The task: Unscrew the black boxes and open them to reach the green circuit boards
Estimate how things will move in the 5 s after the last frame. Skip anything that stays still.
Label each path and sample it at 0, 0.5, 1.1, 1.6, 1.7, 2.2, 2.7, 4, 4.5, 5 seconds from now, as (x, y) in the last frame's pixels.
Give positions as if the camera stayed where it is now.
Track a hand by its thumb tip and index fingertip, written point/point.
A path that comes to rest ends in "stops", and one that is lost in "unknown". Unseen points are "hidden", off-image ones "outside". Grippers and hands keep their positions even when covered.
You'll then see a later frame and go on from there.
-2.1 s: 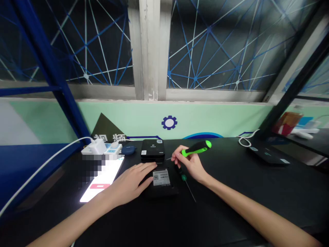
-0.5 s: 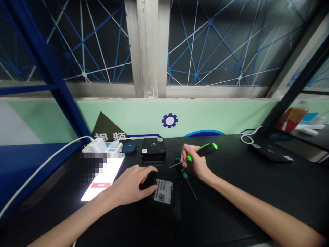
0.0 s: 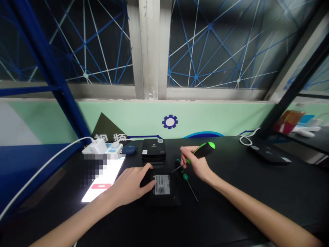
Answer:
lime green and black screwdriver: (197, 155) (175, 144) (176, 149) (176, 150) (177, 150) (176, 150) (174, 148) (176, 149) (179, 147) (196, 164)
right hand: (181, 147)/(187, 164) (162, 144)/(172, 161) (167, 163)/(172, 156) (171, 161)/(169, 162) (170, 164)/(171, 162) (171, 162)/(168, 162) (173, 160)/(168, 160) (172, 161)/(167, 162) (174, 157)/(172, 159) (178, 158)/(177, 167)

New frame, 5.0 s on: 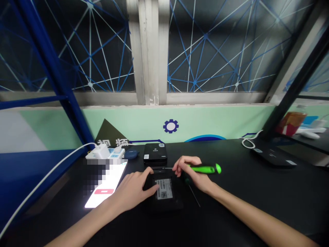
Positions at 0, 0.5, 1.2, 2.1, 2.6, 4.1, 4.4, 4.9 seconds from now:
lime green and black screwdriver: (197, 169) (193, 175) (202, 164) (181, 162) (181, 157) (174, 159) stops
left hand: (157, 184)/(153, 176) (158, 184)/(161, 171) (159, 187)/(149, 183) (158, 186)/(156, 176) (157, 181)/(152, 173) stops
right hand: (179, 162)/(178, 172) (174, 167)/(174, 179) (184, 157)/(189, 175) (166, 159)/(179, 178) (167, 157)/(179, 175) (172, 176)/(174, 173) (173, 177)/(178, 172) (173, 175)/(173, 173)

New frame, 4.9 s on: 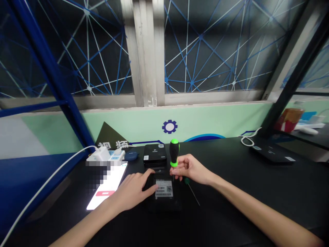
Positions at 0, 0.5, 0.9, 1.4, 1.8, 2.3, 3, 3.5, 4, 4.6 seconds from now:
lime green and black screwdriver: (174, 159) (176, 158) (176, 159) (174, 161) (174, 162) (171, 159) (172, 160) (173, 156) (182, 152) (189, 171)
left hand: (157, 184)/(154, 174) (157, 185)/(153, 175) (157, 184)/(152, 176) (157, 184)/(153, 176) (157, 184)/(153, 176) (157, 184)/(154, 176) (158, 184)/(154, 176) (158, 184)/(154, 176) (157, 184)/(154, 176) (157, 183)/(158, 167)
right hand: (171, 175)/(172, 173) (171, 175)/(175, 169) (171, 175)/(176, 169) (171, 174)/(171, 175) (170, 174)/(172, 170) (171, 172)/(167, 172) (172, 170)/(168, 173) (172, 168)/(168, 171) (174, 164)/(175, 164) (171, 169)/(171, 176)

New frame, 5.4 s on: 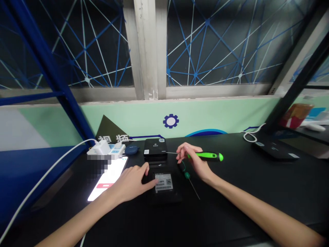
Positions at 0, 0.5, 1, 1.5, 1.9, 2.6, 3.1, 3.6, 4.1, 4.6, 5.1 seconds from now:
lime green and black screwdriver: (200, 155) (195, 152) (194, 166) (189, 166) (189, 170) stops
dark green screwdriver: (187, 176) (187, 176) (187, 176) (187, 176) (182, 176) (186, 150) (175, 142) (169, 144) (172, 145) (171, 147) (170, 147)
black box cover with white label: (164, 183) (162, 190) (160, 187) (160, 186) stops
left hand: (158, 179)/(147, 176) (158, 179)/(159, 173) (160, 183)/(162, 170) (158, 178)/(161, 169) (158, 178)/(161, 169) (169, 203)/(162, 167) (162, 206)/(160, 165) (162, 207)/(161, 166) unknown
right hand: (185, 145)/(183, 159) (186, 137)/(192, 149) (182, 154)/(186, 151) (179, 153)/(185, 153) (176, 164)/(186, 167) (185, 141)/(192, 141) (180, 123)/(178, 132) (169, 124)/(173, 131) (171, 127)/(182, 134) (169, 129)/(180, 136) (163, 129)/(174, 136)

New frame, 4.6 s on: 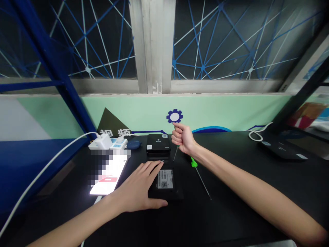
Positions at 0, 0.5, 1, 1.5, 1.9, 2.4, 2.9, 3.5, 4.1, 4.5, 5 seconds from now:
dark green screwdriver: (178, 143) (176, 144) (178, 144) (178, 148) (177, 146) (192, 148) (189, 171) (190, 174) stops
black box base shell: (166, 187) (168, 188) (168, 192) (170, 195) (170, 192) (166, 196) (166, 193) stops
left hand: (166, 204)/(166, 163) (166, 203)/(166, 163) (159, 208)/(166, 163) (160, 212)/(168, 166) (162, 210)/(167, 164) (162, 183)/(165, 164) (147, 169)/(143, 178) (147, 176)/(141, 184) (146, 178)/(143, 188) stops
right hand: (174, 124)/(185, 132) (167, 124)/(178, 132) (173, 126)/(181, 132) (171, 133)/(178, 135) (169, 131)/(176, 135) (183, 125)/(188, 135) (179, 148)/(186, 157) (175, 156)/(181, 162) (170, 187)/(166, 168) (169, 208)/(160, 171) (178, 194)/(171, 167)

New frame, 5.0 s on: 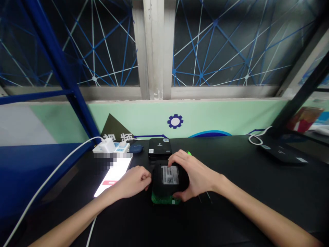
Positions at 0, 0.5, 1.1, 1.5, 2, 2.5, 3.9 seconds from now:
black box cover with white label: (170, 178) (172, 150) (169, 150) stops
green circuit board: (165, 198) (165, 198) (165, 198) (165, 198) (165, 198) (168, 187) (169, 189)
left hand: (148, 180)/(145, 191) (149, 179)/(145, 191) (149, 180)/(146, 189) (149, 179)/(146, 189) (150, 179)/(144, 189) (153, 171)/(149, 181) (152, 163)/(147, 169)
right hand: (179, 196)/(172, 170) (174, 163)/(175, 148) (172, 162)/(169, 147) (172, 164)/(169, 147) (179, 161)/(183, 165) (181, 181)/(178, 176) (181, 182)/(181, 182)

